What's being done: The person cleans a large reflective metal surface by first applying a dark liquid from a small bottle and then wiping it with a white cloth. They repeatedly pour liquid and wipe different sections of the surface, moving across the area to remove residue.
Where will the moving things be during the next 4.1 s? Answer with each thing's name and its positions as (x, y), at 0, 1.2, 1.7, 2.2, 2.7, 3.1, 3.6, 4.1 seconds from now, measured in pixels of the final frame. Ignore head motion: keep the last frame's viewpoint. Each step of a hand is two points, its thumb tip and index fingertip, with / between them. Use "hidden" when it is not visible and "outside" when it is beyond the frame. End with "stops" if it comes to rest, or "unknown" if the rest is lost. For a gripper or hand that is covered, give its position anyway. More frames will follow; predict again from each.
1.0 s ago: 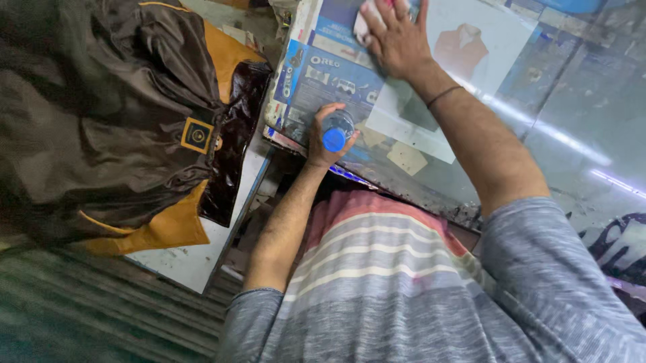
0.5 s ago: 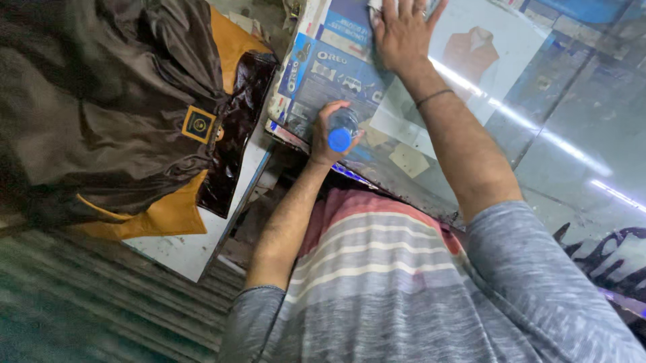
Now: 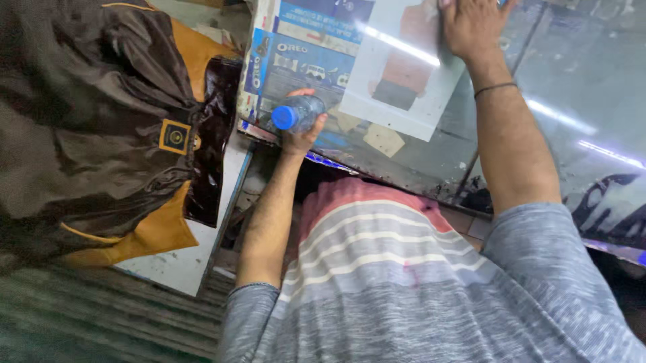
clear plastic bottle with blue cap: (300, 114) (250, 189) (359, 147) (408, 175) (406, 179) (413, 182) (407, 175) (403, 175)
white cloth with red stains: (445, 5) (305, 131) (523, 238) (380, 166) (403, 196) (418, 216) (487, 191) (543, 152)
left hand: (325, 115)/(308, 92) (288, 180)/(267, 161) (389, 160)/(371, 129) (432, 188)/(422, 160) (426, 196)/(417, 162) (431, 194)/(426, 163) (429, 187)/(423, 158) (426, 183)/(417, 158)
right hand: (447, 3)/outside (328, 162)/(322, 136) (540, 246)/(560, 238) (422, 198)/(435, 175) unknown

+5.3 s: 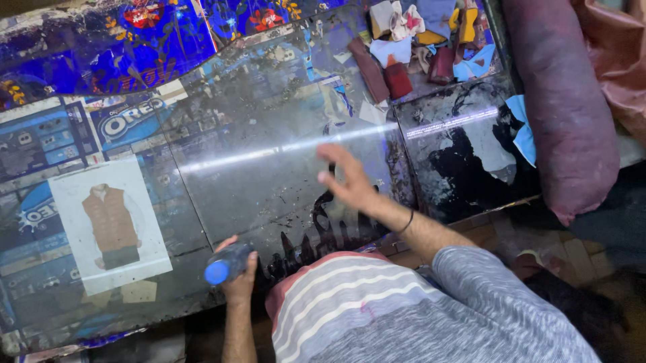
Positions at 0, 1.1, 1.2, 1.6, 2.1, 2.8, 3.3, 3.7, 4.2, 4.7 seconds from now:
clear plastic bottle with blue cap: (230, 262) (391, 239) (393, 224) (394, 237) (360, 188) (552, 19) (533, 6) (536, 7) (536, 7) hidden
small light blue cloth: (474, 65) (474, 65) (474, 65) (474, 65) (474, 65) (474, 65) (474, 65) (504, 57) (547, 39) (424, 146)
left hand: (255, 252)/(235, 240) (363, 257)/(368, 225) (370, 243)/(372, 210) (369, 256)/(372, 225) (379, 211)/(369, 184) (323, 218)/(307, 199) (320, 220)/(304, 207) (323, 221)/(308, 208) (322, 220)/(308, 209) (385, 184)/(381, 163)
right hand: (326, 173)/(326, 145) (415, 244)/(424, 226) (416, 217)/(424, 216) (421, 239)/(432, 229) (384, 221)/(399, 178) (528, 49)/(573, 25) (518, 43)/(554, 17) (519, 50)/(517, 36) (556, 40)/(560, 40) (438, 135)/(439, 135)

